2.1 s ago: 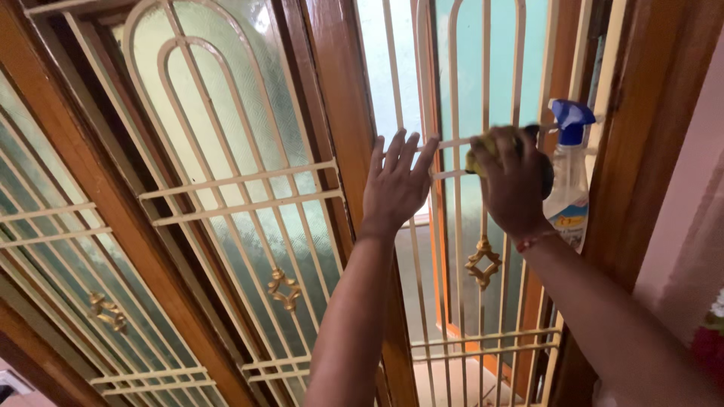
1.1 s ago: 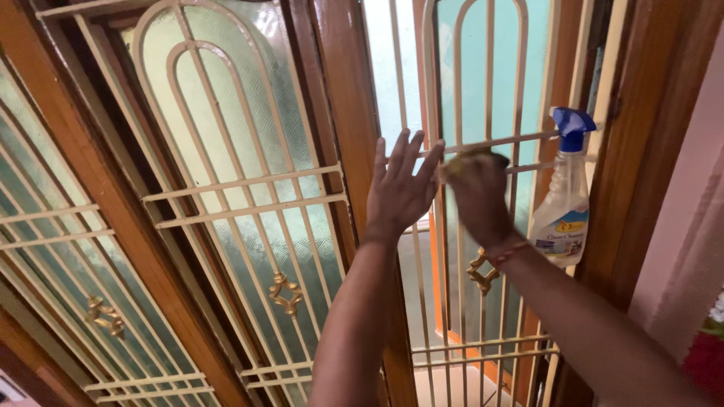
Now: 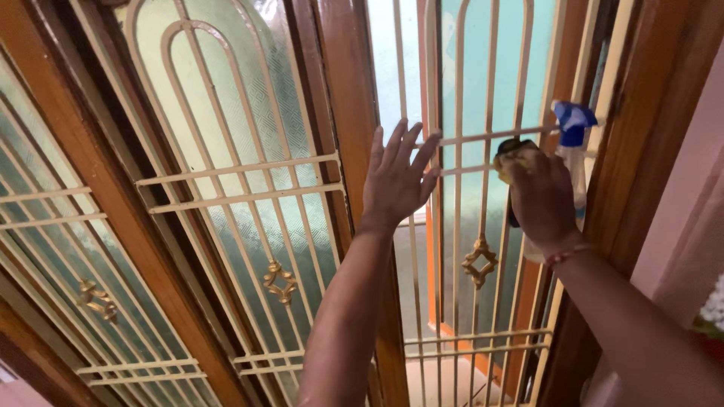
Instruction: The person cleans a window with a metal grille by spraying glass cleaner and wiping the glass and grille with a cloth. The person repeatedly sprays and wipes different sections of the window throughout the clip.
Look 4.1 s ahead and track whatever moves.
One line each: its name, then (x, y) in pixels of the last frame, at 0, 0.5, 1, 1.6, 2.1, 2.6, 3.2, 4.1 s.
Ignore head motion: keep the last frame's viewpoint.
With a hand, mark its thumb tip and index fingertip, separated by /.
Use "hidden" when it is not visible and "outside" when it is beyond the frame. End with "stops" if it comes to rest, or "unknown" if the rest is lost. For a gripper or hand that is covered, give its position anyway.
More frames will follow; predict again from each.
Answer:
yellow and dark grey cloth: (516, 164) (467, 187) (489, 174) (450, 232) (459, 201) (460, 173) (423, 227) (467, 184)
left hand: (437, 167)/(436, 130) (439, 164)/(435, 129) (437, 163)/(432, 127) (437, 167)/(433, 130) (436, 168)/(434, 133) (430, 166)/(428, 132) (424, 173)/(425, 141) (425, 231)/(427, 193)
right hand: (500, 173)/(494, 166) (457, 188)/(448, 172) (478, 170)/(479, 154) (449, 220)/(440, 204) (450, 227)/(431, 205) (431, 192)/(424, 167) (408, 241)/(399, 222) (453, 214)/(441, 190)

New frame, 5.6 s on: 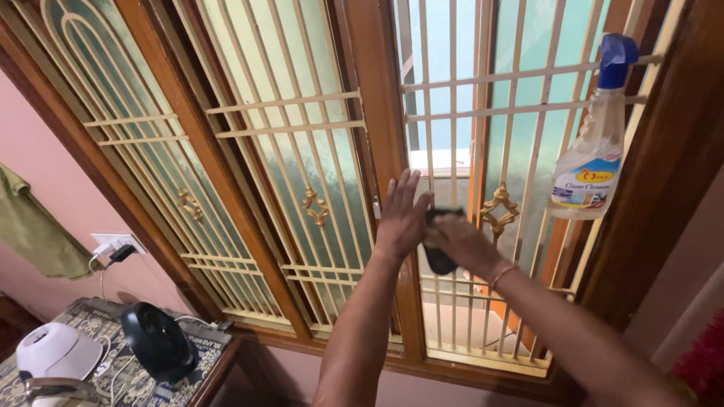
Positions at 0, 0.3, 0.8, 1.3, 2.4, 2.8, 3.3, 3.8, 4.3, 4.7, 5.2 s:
yellow and dark grey cloth: (441, 235) (480, 99) (479, 206) (489, 212) (485, 120) (475, 143) (445, 94) (453, 83) (453, 98) (453, 114) (494, 78)
left hand: (421, 207)/(429, 193) (421, 193)/(435, 160) (431, 205)/(444, 172) (477, 206)/(479, 204) (487, 147)/(499, 121) (462, 155)/(472, 132) (456, 115)/(454, 106) (469, 76)/(449, 54) (466, 120)/(454, 80) (454, 112)/(449, 95) (498, 109)/(505, 72)
right hand: (431, 240)/(430, 232) (466, 132)/(457, 113) (467, 234)/(458, 222) (503, 189)/(500, 175) (543, 147)/(532, 132) (508, 114)/(535, 62) (502, 126)/(534, 67) stops

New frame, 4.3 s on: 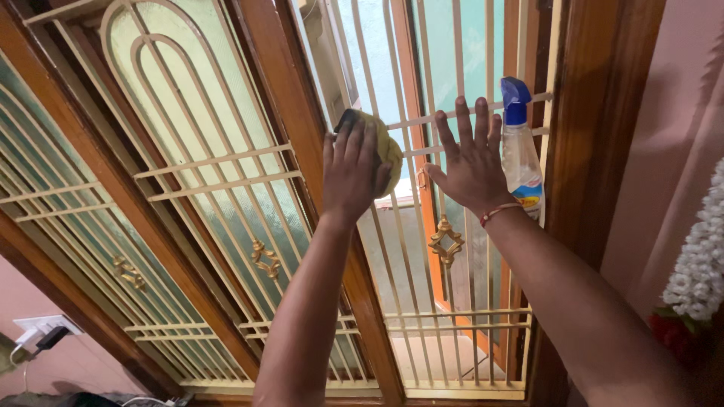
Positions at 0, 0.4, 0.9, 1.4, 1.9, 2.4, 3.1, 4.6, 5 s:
yellow and dark grey cloth: (371, 145) (375, 159) (407, 123) (384, 135) (358, 164) (409, 158) (398, 162) (394, 164) (419, 159)
left hand: (388, 164)/(369, 128) (377, 158)/(369, 141) (417, 151)/(415, 117) (384, 152)/(397, 122) (353, 192)/(359, 160) (387, 186)/(409, 150) (381, 185)/(397, 151) (390, 184)/(403, 162) (418, 171)/(426, 157)
right hand: (426, 168)/(439, 111) (426, 166)/(438, 110) (428, 169)/(440, 112) (428, 167)/(444, 108) (429, 173)/(444, 111) (425, 175)/(440, 113) (429, 179)/(441, 114) (441, 180)/(442, 116) (459, 174)/(441, 120)

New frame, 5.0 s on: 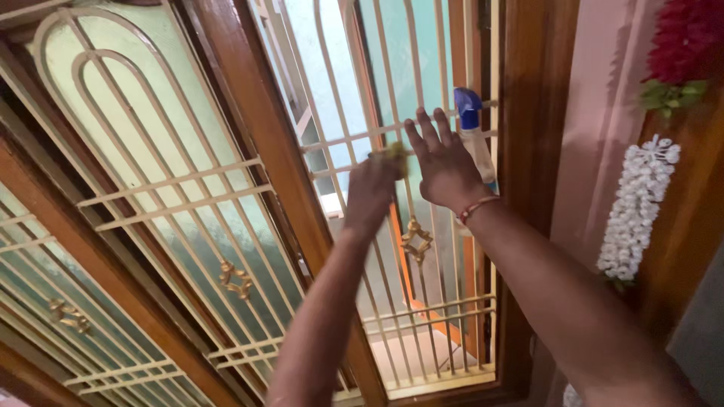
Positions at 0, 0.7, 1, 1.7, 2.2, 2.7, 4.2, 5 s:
yellow and dark grey cloth: (391, 161) (390, 159) (373, 163) (395, 155) (333, 174) (427, 156) (485, 131) (404, 155)
clear spray bottle with blue trigger: (475, 149) (475, 149) (475, 149) (475, 149) (475, 149) (467, 165) (553, 219) (514, 211)
left hand: (392, 172)/(398, 158) (389, 174)/(393, 147) (374, 176)/(379, 152) (413, 172)/(416, 148) (333, 189)/(332, 162) (422, 174)/(424, 146) (475, 150)/(487, 123) (400, 174)/(407, 145)
right hand: (432, 171)/(410, 121) (435, 165)/(413, 122) (436, 166)/(415, 123) (431, 167)/(412, 124) (438, 163)/(415, 123) (452, 135)/(486, 93) (541, 176)/(547, 155) (499, 162)/(495, 151)

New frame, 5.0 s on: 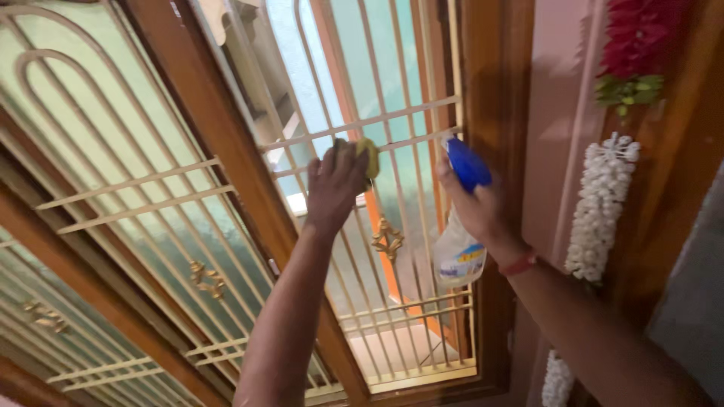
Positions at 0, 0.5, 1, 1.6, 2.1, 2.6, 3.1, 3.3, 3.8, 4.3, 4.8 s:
yellow and dark grey cloth: (360, 158) (275, 197) (295, 192) (357, 129) (413, 116) (441, 119) (426, 126) (413, 125) (423, 119) (413, 120) (382, 126)
clear spray bottle with blue trigger: (463, 215) (340, 179) (339, 201) (320, 182) stops
left hand: (357, 177)/(361, 148) (272, 202)/(267, 176) (296, 199)/(288, 173) (350, 171)/(339, 134) (362, 160)/(356, 128) (357, 158)/(350, 119) (358, 159)/(347, 121) (359, 160)/(346, 120) (361, 164)/(348, 122) (364, 160)/(353, 118) (363, 158)/(351, 120)
right hand: (443, 167)/(442, 156) (290, 105)/(301, 101) (296, 144)/(312, 125) (347, 144)/(343, 132) (403, 132)/(400, 124) (446, 127)/(445, 118) (431, 141)/(421, 128) (416, 137)/(408, 122) (425, 126)/(418, 110) (413, 127)/(408, 106) (367, 138)/(359, 123)

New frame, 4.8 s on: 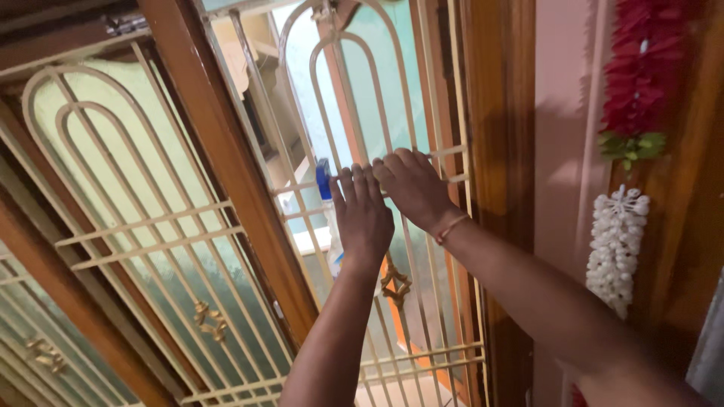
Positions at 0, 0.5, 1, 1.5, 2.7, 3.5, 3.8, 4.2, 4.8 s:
yellow and dark grey cloth: (396, 167) (401, 170) (446, 168) (452, 169) (429, 202) (435, 199) (446, 200) (437, 206) (410, 207)
right hand: (381, 179)/(374, 164) (399, 168)/(393, 162) (436, 169)/(444, 158) (443, 165)/(444, 160) (428, 170)/(422, 152) (430, 168)/(430, 156) (449, 160)/(439, 142) (446, 165)/(445, 161) (402, 176)/(396, 156)

